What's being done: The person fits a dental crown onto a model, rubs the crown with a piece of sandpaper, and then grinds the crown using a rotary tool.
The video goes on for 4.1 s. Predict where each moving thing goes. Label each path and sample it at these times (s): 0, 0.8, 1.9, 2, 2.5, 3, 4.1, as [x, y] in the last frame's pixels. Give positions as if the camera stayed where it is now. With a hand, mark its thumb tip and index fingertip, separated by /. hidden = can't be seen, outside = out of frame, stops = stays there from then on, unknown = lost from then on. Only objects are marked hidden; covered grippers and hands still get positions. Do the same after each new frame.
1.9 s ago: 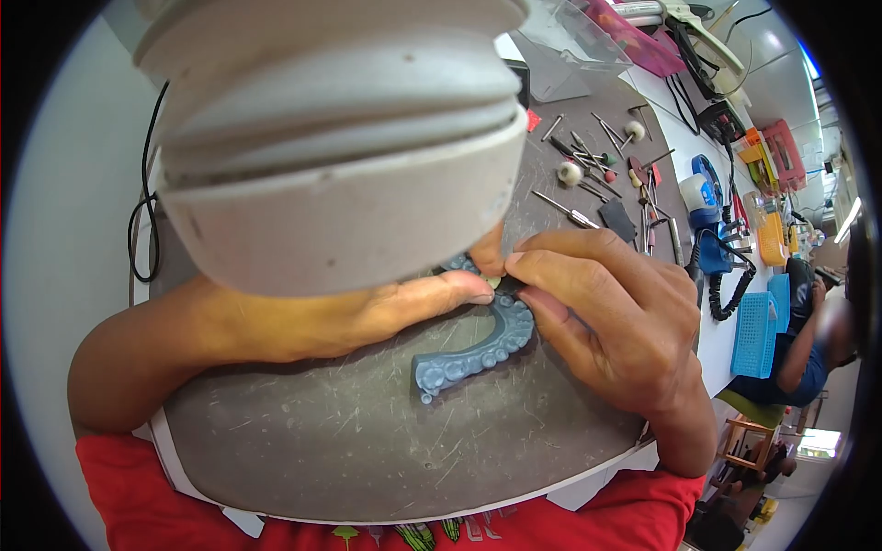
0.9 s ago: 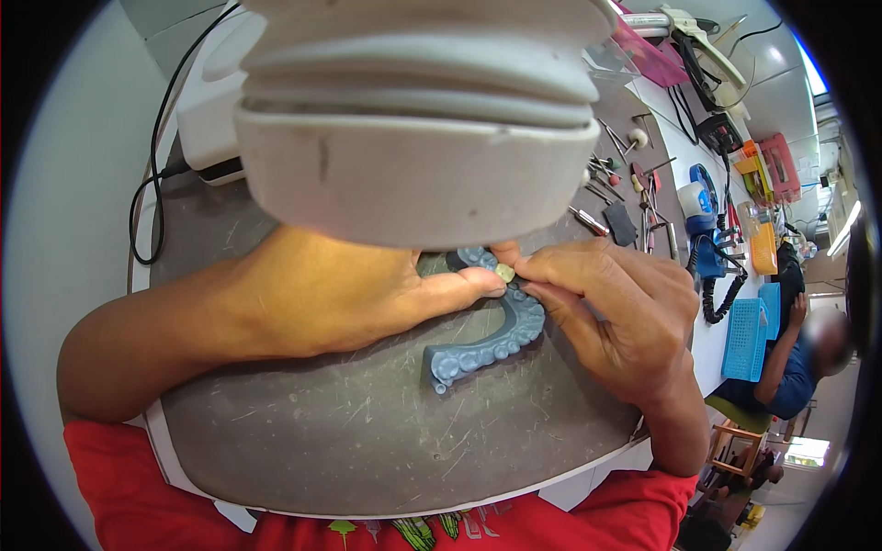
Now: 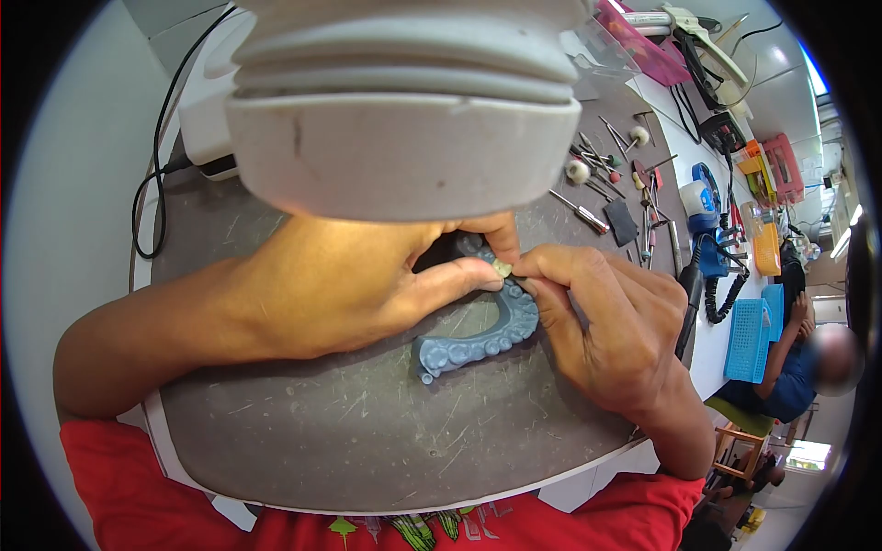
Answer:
thin black sandpaper piece: [518, 278] hidden [534, 266] [535, 261] [522, 272] [536, 252] hidden
black rotary tool handpiece: [686, 287] [686, 287] [686, 287] [686, 287] hidden hidden [734, 317]
left hand: [460, 282]/[465, 258] [471, 278]/[489, 249] [457, 276]/[466, 250] [454, 276]/[464, 251] [456, 270]/[472, 248] [450, 272]/[468, 248] [502, 239]/[528, 197]
right hand: [532, 278]/[532, 260] [506, 351]/[547, 319] [514, 319]/[551, 278] [540, 275]/[564, 242] [546, 277]/[537, 251] [554, 267]/[547, 250] [726, 362]/[704, 371]

